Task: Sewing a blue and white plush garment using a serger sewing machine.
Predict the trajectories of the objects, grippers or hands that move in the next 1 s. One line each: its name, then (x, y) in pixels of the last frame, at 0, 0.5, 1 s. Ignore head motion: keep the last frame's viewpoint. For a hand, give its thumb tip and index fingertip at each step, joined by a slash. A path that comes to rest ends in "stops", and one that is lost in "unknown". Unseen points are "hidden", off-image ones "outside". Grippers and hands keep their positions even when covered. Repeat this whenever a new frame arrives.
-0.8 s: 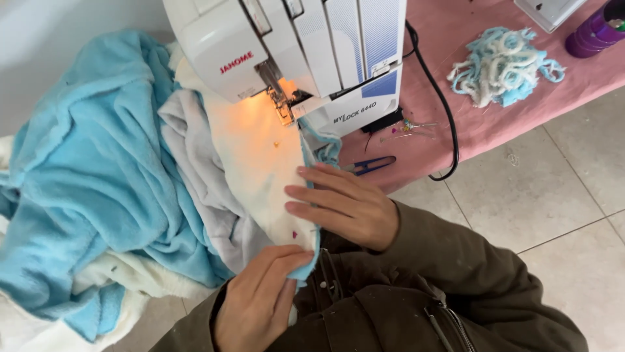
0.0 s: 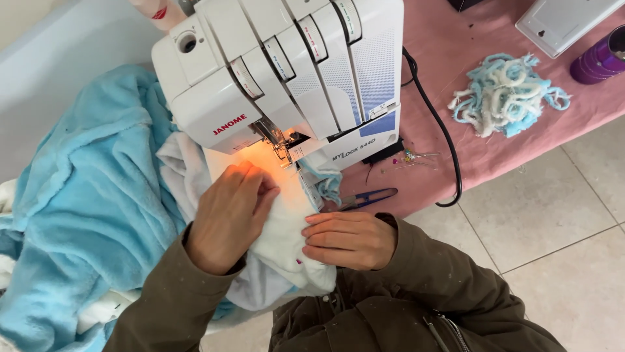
blue and white plush garment: (171, 207) (179, 198) (188, 205)
left hand: (275, 194)/(266, 190) (378, 167)/(379, 161) (329, 193)/(342, 177)
right hand: (318, 253)/(307, 245) (332, 255)/(315, 256) (337, 284)/(326, 282)

